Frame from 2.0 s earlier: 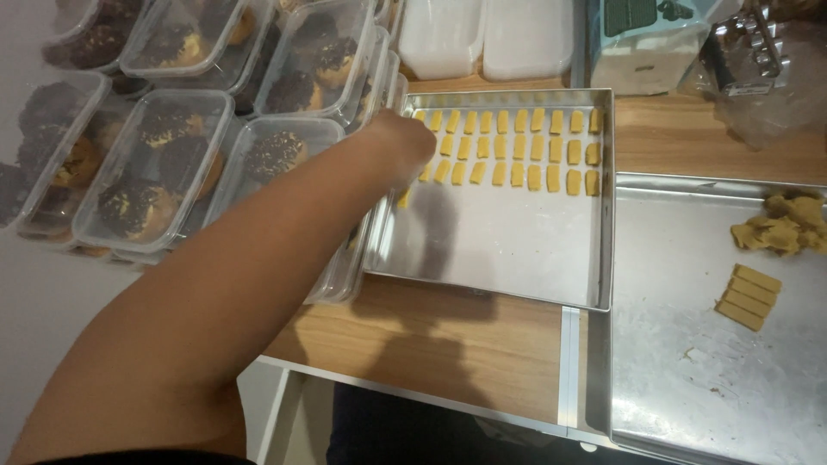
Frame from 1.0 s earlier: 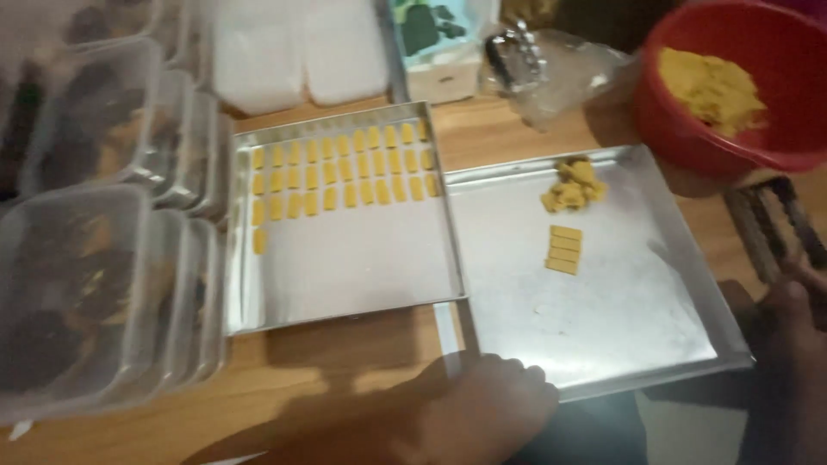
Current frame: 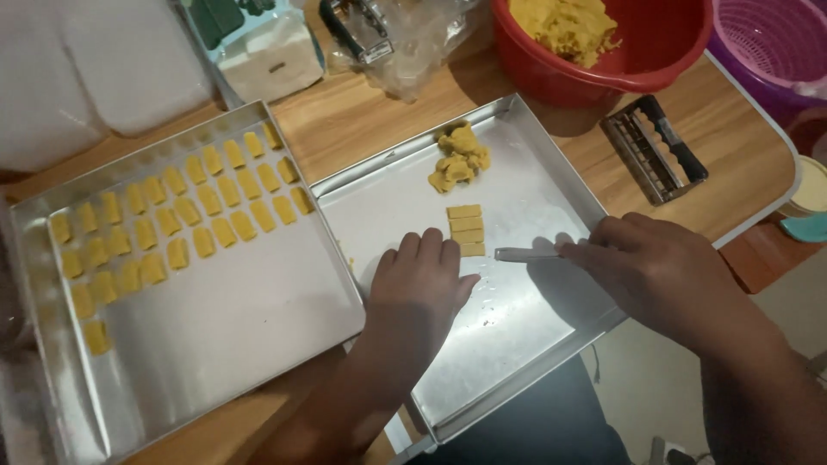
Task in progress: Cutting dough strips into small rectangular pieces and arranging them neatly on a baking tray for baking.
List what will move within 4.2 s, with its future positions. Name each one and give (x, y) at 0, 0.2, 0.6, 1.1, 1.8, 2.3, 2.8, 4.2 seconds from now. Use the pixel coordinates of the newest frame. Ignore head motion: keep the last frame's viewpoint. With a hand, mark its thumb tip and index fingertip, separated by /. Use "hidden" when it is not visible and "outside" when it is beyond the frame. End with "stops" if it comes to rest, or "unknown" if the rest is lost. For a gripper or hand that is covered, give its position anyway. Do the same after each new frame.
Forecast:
small metal knife: (532, 253) (525, 253) (520, 250) (511, 251) (506, 259) (619, 223) (693, 149) (480, 263)
left hand: (474, 275)/(446, 260) (470, 280)/(440, 274) (469, 282)/(441, 274) (469, 281)/(447, 280) (440, 255)/(466, 228) (433, 264)/(450, 258) (456, 252)/(463, 243) (440, 266)/(443, 246)
right hand: (582, 267)/(560, 247) (587, 262)/(554, 240) (582, 257)/(551, 240) (565, 259)/(540, 245) (539, 268)/(532, 252) (631, 233)/(629, 225) (691, 186)/(686, 175) (528, 274)/(507, 254)

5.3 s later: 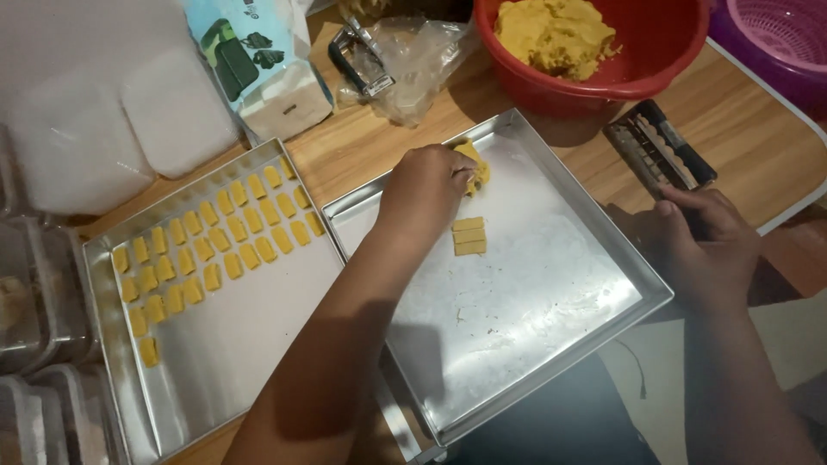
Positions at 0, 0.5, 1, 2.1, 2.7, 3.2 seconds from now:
small metal knife: (642, 173) (640, 179) (635, 191) (523, 247) (516, 248) (497, 249)
left hand: (455, 175)/(446, 194) (442, 189)/(460, 185) (457, 250)/(448, 217) (479, 284)/(437, 262) (478, 287)/(439, 261) (480, 281)/(435, 266)
right hand: (663, 201)/(661, 187) (658, 205)/(658, 190) (654, 223)/(653, 210) (585, 253)/(551, 236) (568, 266)/(541, 242) (517, 260)/(514, 246)

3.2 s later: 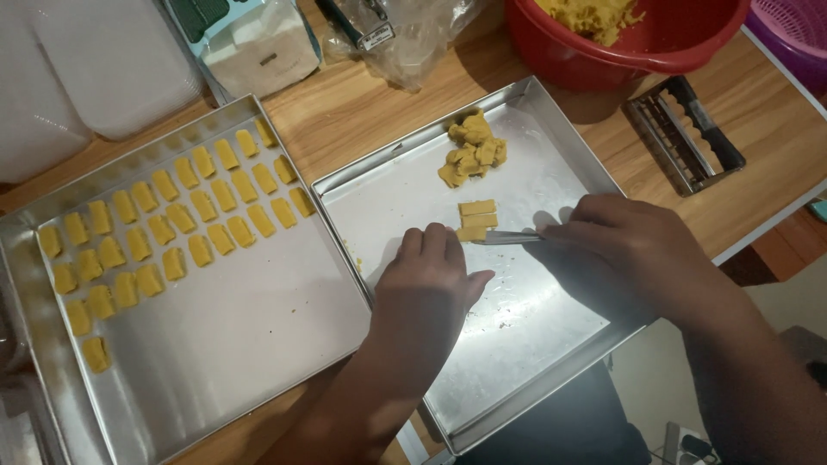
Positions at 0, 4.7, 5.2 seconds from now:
rectangular yellow dough piece: (472, 234) (135, 324) (134, 323)
left hand: (490, 271)/(444, 255) (121, 344)/(104, 346) (127, 349)/(108, 337)

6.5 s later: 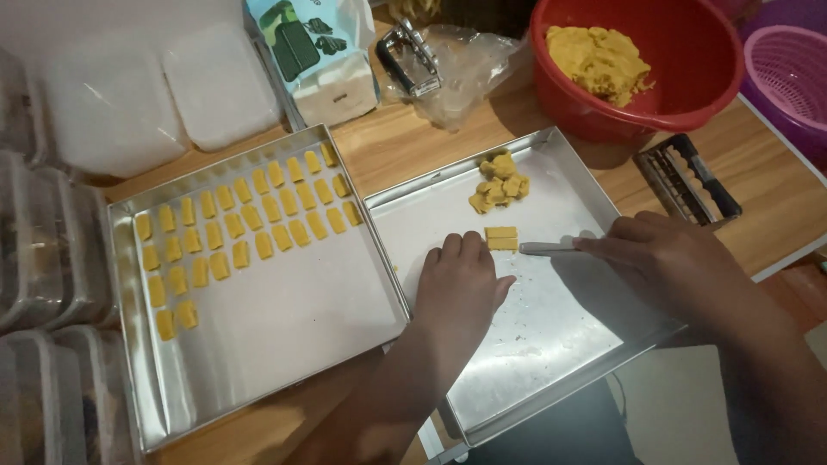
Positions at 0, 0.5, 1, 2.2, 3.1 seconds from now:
small metal knife: (553, 248) (546, 246) (537, 246) (522, 245) (565, 233)
left hand: (512, 278)/(479, 258) (514, 281)/(481, 269) (499, 272)/(480, 257) (494, 269)/(476, 243) (450, 282)/(483, 257)
right hand: (609, 263)/(579, 243) (602, 261)/(568, 241) (590, 278)/(560, 241) (566, 267)/(540, 240) (613, 284)/(597, 239)

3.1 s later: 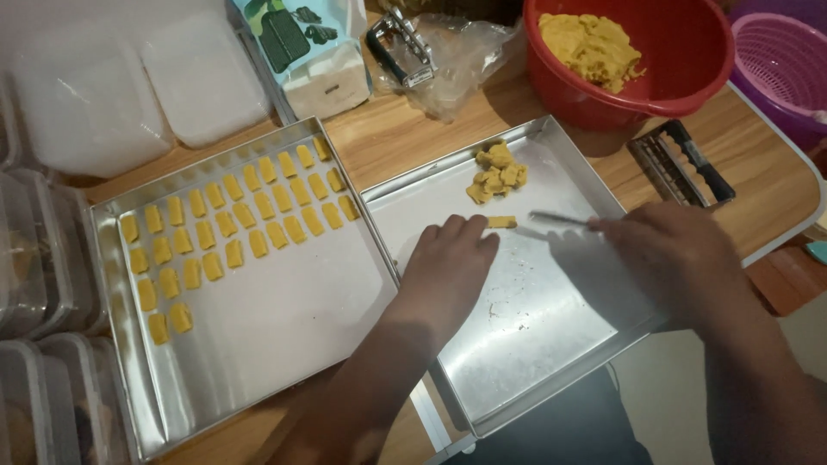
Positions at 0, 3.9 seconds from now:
left hand: (452, 274)/(485, 247) (210, 293)/(195, 277)

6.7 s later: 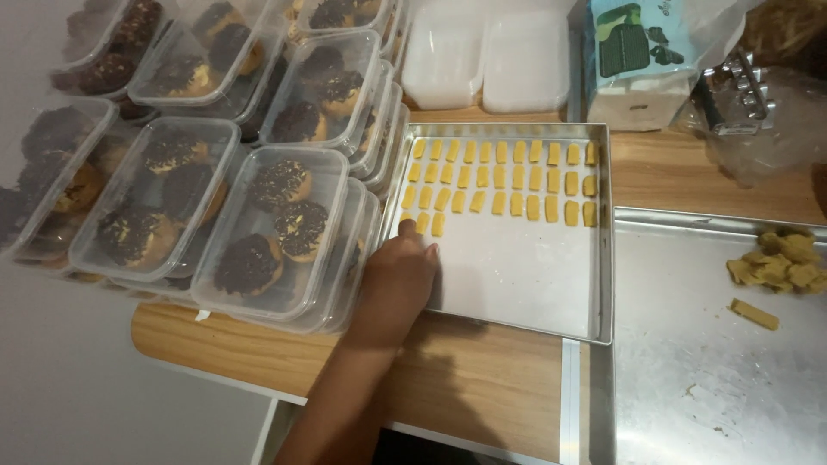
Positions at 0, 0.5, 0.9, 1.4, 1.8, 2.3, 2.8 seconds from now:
small metal knife: hidden hidden outside (825, 349) (815, 342) (788, 331) (820, 359)
rectangular yellow dough piece: (755, 314) (755, 314) (755, 314) (755, 314) (755, 314) (744, 310) (781, 341)
left hand: (433, 248)/(410, 230) (658, 323)/(645, 281) (728, 348)/(721, 302) (721, 351)/(703, 310) (721, 354)/(701, 314) (720, 353)/(703, 310) (741, 371)/(780, 320)

